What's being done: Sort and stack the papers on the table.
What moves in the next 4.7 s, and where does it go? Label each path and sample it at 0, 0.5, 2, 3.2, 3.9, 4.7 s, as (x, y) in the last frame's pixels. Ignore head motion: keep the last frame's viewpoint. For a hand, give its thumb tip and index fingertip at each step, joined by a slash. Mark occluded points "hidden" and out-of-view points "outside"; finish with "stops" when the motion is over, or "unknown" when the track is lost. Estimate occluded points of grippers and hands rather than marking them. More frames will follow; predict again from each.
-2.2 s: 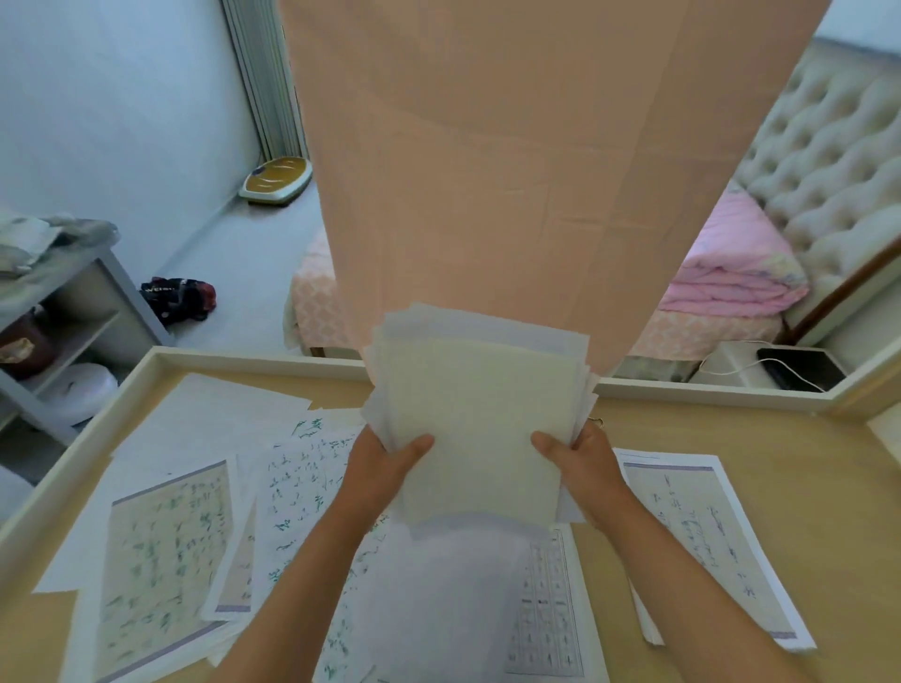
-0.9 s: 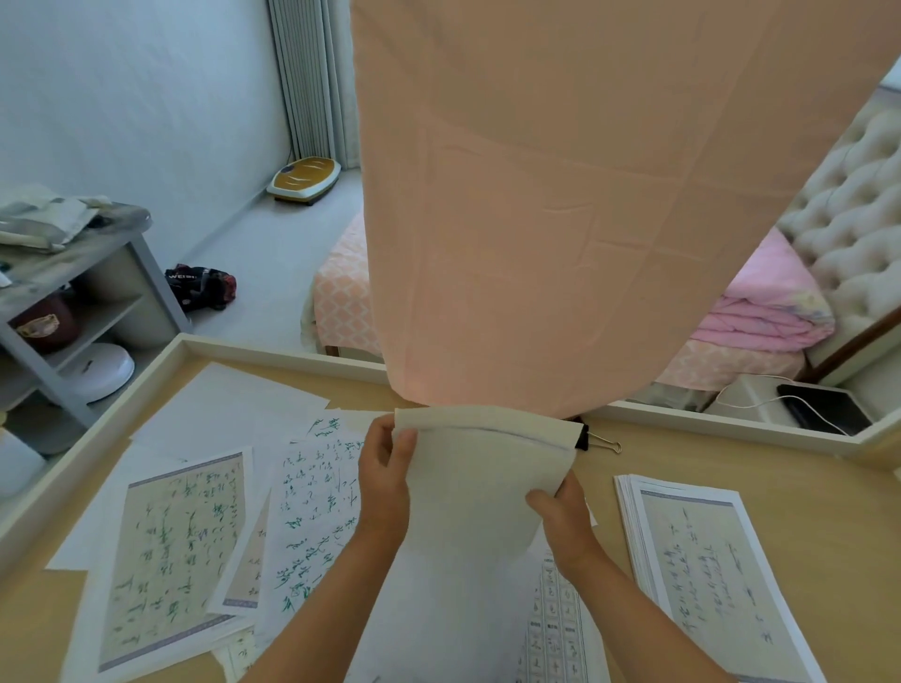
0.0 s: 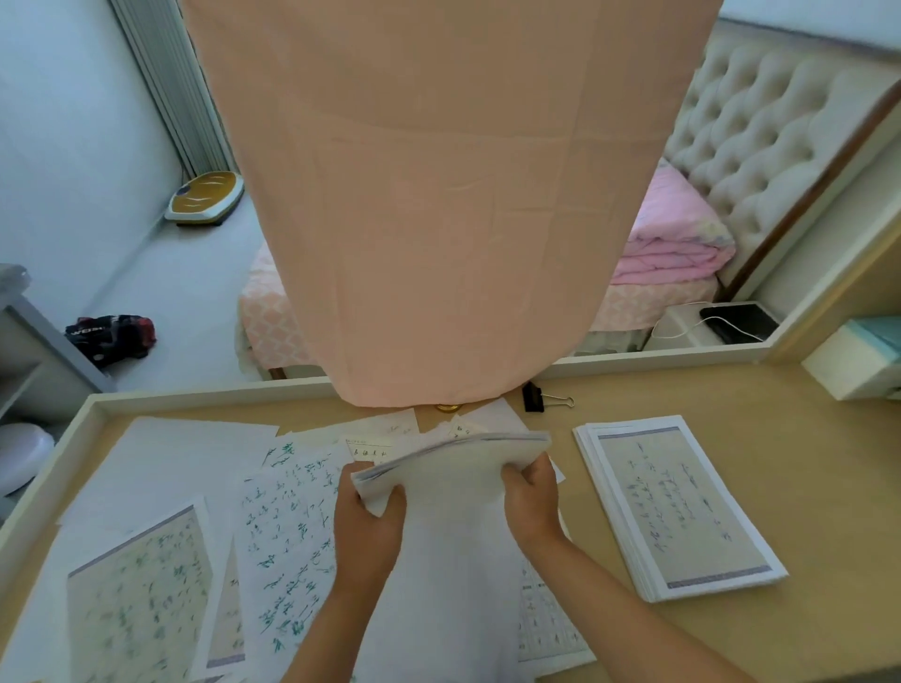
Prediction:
sheaf of cream-topped papers: (450, 472) (441, 471) (661, 496) stops
sheaf of white papers: (443, 591) (443, 591) (443, 591) (416, 584) (428, 576) (422, 600)
left hand: (398, 489)/(386, 471) (400, 496)/(388, 479) (598, 490)/(563, 470) (342, 579)/(326, 566) (346, 583)/(346, 584) (381, 594)/(369, 608)
right hand: (501, 474)/(499, 451) (492, 496)/(508, 465) (668, 479)/(651, 456) (494, 567)/(497, 537) (504, 541)/(503, 533) (461, 556)/(452, 536)

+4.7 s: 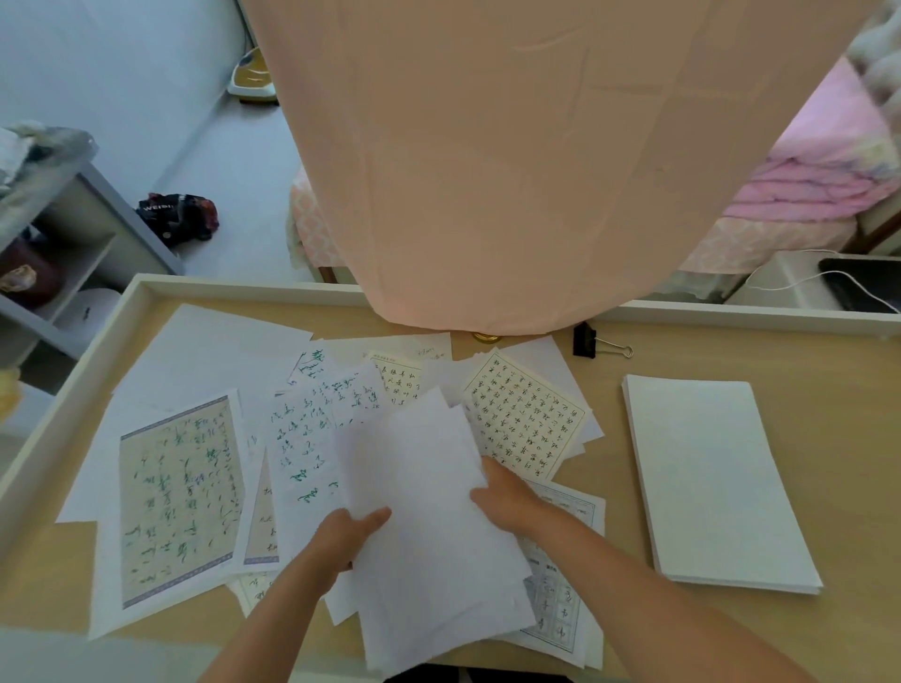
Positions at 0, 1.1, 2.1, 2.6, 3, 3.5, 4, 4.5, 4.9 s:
sheaf of white papers: (429, 524) (404, 506) (506, 461) (501, 460) (478, 498) (454, 503) (446, 512) (503, 479) (536, 465)
white printed grid sheet: (556, 584) (528, 470) (469, 424) (442, 404) (429, 426) hidden hidden hidden hidden
cream character practice sheet: (521, 413) (521, 413) (521, 413) (528, 420) (534, 426) (542, 435) hidden hidden hidden
left hand: (388, 514)/(376, 523) (358, 493)/(356, 485) (457, 433)/(437, 406) (438, 423)/(439, 436) (424, 468)/(420, 468) (417, 477)/(409, 475) (386, 482)/(384, 462) (426, 427)/(429, 403) (451, 412)/(446, 353)
right hand: (473, 495)/(468, 472) (547, 455)/(544, 445) (554, 460)/(587, 458) (557, 472)/(566, 462) unknown

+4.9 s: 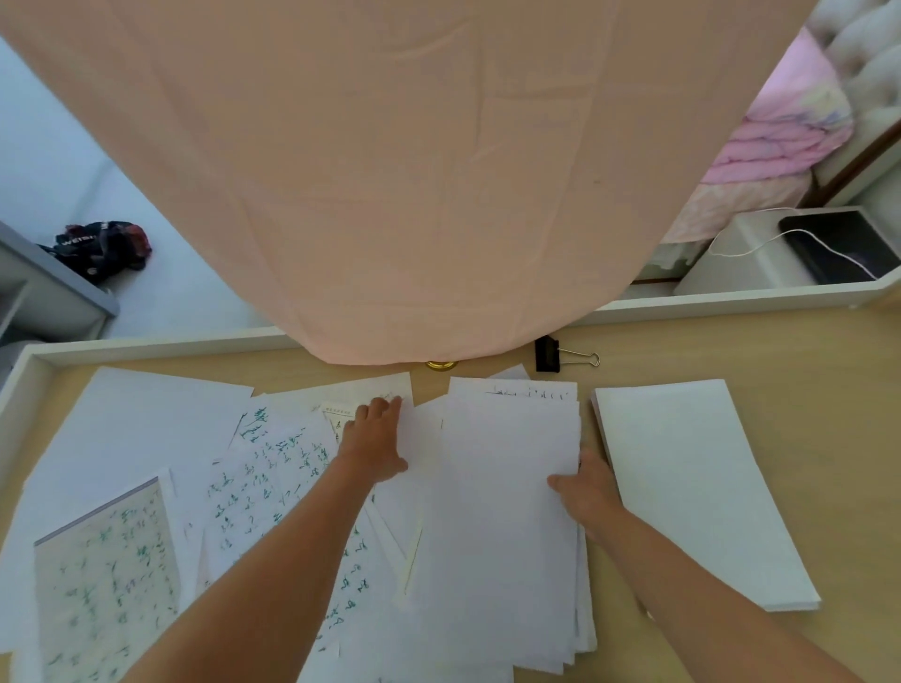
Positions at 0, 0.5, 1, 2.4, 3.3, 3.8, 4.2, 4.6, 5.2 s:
sheaf of white papers: (504, 518) (493, 502) (453, 469) (279, 574) (452, 560) (490, 532) (499, 503) (495, 489) (490, 531)
thin cream sheet: hidden hidden hidden hidden (292, 593) (292, 593) (318, 543) (351, 681) (225, 612)
left hand: (408, 461)/(395, 393) (397, 406)/(401, 412) (387, 434)/(391, 418) (221, 600)/(201, 575) (383, 576)/(364, 525) (321, 565)/(291, 532) (401, 492)/(350, 454) (386, 466)/(398, 448) (214, 541)/(217, 519)
right hand: (553, 479)/(555, 454) (539, 462)/(536, 442) (493, 458)/(500, 437) (333, 540)/(348, 503) (513, 552)/(511, 537) (542, 520)/(538, 518) (554, 483)/(550, 472) (554, 467)/(545, 443) (537, 516)/(538, 498)

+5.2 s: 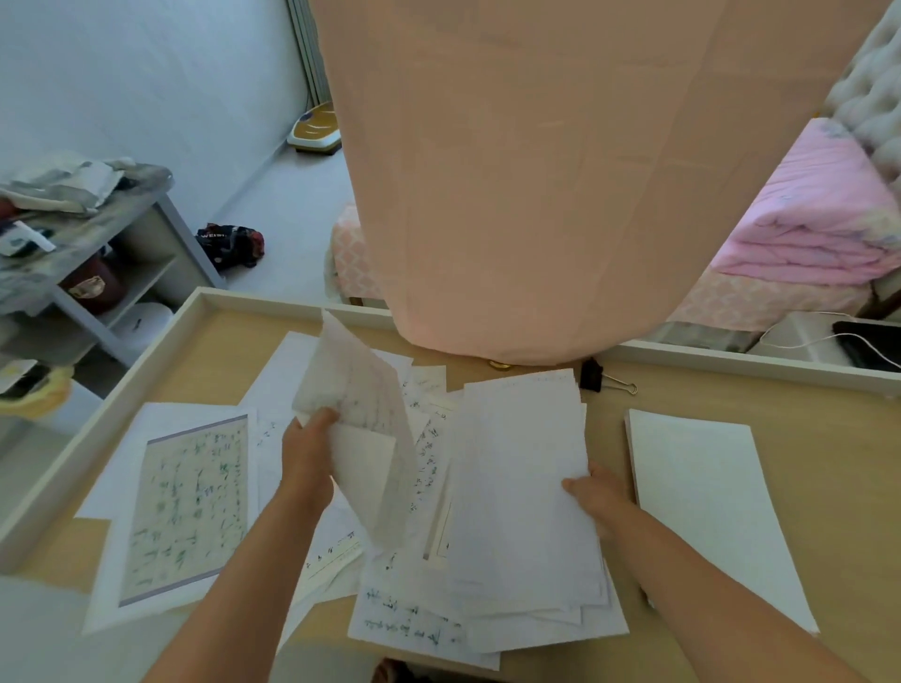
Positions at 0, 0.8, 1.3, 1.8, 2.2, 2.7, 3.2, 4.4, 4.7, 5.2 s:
sheaf of white papers: (521, 493) (490, 536) (488, 440) (492, 434) (497, 422) (516, 433) (524, 419) (543, 453) (542, 477) (529, 467)
thin cream sheet: (359, 430) (482, 526) (485, 467) hidden hidden hidden hidden hidden hidden hidden
left hand: (336, 413)/(336, 404) (512, 537)/(510, 497) (435, 423)/(422, 405) (447, 417)/(431, 387) (462, 385)/(434, 351) (468, 399)/(454, 371) (481, 420)/(464, 389) (448, 448)/(436, 429) (466, 451)/(437, 434) (434, 447)/(437, 445)
right hand: (564, 486)/(567, 477) (519, 522)/(522, 505) (543, 454)/(547, 431) (543, 430)/(553, 402) (546, 402)/(554, 378) (566, 415)/(569, 386) (562, 421)/(571, 395) (601, 453)/(606, 429) (590, 467)/(603, 436) (584, 460)/(583, 432)

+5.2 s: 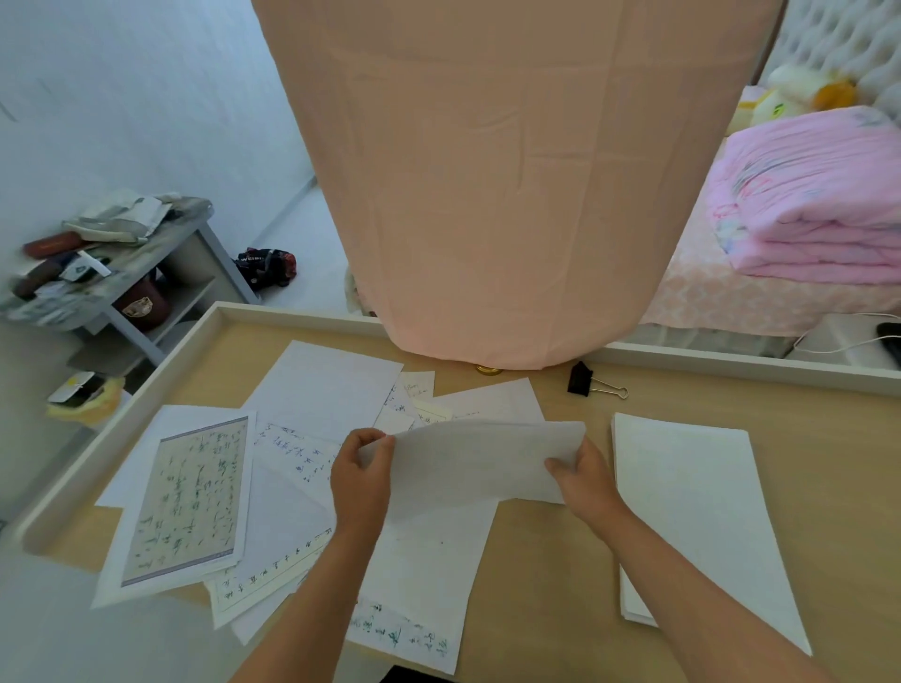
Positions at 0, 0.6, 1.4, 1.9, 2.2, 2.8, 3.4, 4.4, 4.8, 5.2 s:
sheaf of white papers: (476, 462) (481, 457) (515, 441) (536, 443) (638, 493) (665, 528) (684, 491) stops
plain white sheet: (324, 390) (324, 390) (324, 390) (324, 390) (324, 390) (324, 390) (324, 390) (324, 390) (326, 380) (311, 411)
left hand: (387, 441)/(389, 439) (433, 410)/(440, 399) (430, 444)/(426, 420) (472, 420)/(467, 406) (616, 466)/(585, 432) (684, 528)/(639, 478) (495, 477)/(483, 451) (301, 472)/(284, 455) (276, 447)/(252, 458) (268, 432)/(267, 446)
right hand: (549, 460)/(549, 433) (535, 429)/(543, 418) (516, 475)/(540, 441) (588, 457)/(591, 428) (729, 502)/(727, 468) (765, 535)/(785, 503) (553, 494)/(537, 478) (392, 437)/(404, 398) (338, 438)/(347, 404) (304, 463)/(309, 463)

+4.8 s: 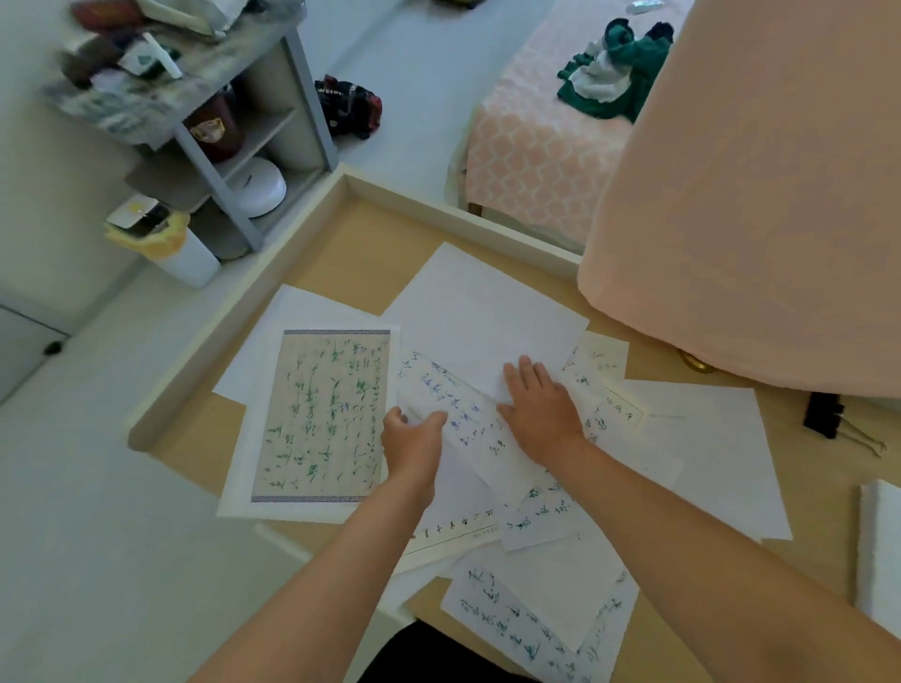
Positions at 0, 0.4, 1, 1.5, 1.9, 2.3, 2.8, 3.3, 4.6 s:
plain white sheet: (481, 317) (468, 360) (486, 386) (498, 408) (494, 433) (552, 405) (492, 404) (439, 386) hidden
purple-bordered green calligraphy sheet: (324, 414) (324, 414) (324, 414) (345, 405) (366, 394) (465, 455) (414, 457) (386, 465) (535, 470)
cream sheet with green handwriting: hidden hidden hidden hidden (178, 554) (178, 554) (226, 491) (21, 613) (566, 402)
left hand: (440, 409)/(397, 406) (431, 387)/(415, 394) (451, 399)/(432, 393) (405, 447)/(373, 404) (376, 440)/(393, 403) (361, 446)/(351, 415) (295, 488)/(275, 454) (284, 499)/(262, 480) (482, 450)/(477, 435)
right hand: (502, 407)/(515, 363) (478, 444)/(475, 437) (535, 412)/(553, 404) (549, 466)/(555, 440) (546, 497)/(549, 458) (515, 461)/(520, 462) (469, 478)/(475, 454) (418, 474)/(422, 447) (589, 463)/(608, 432)

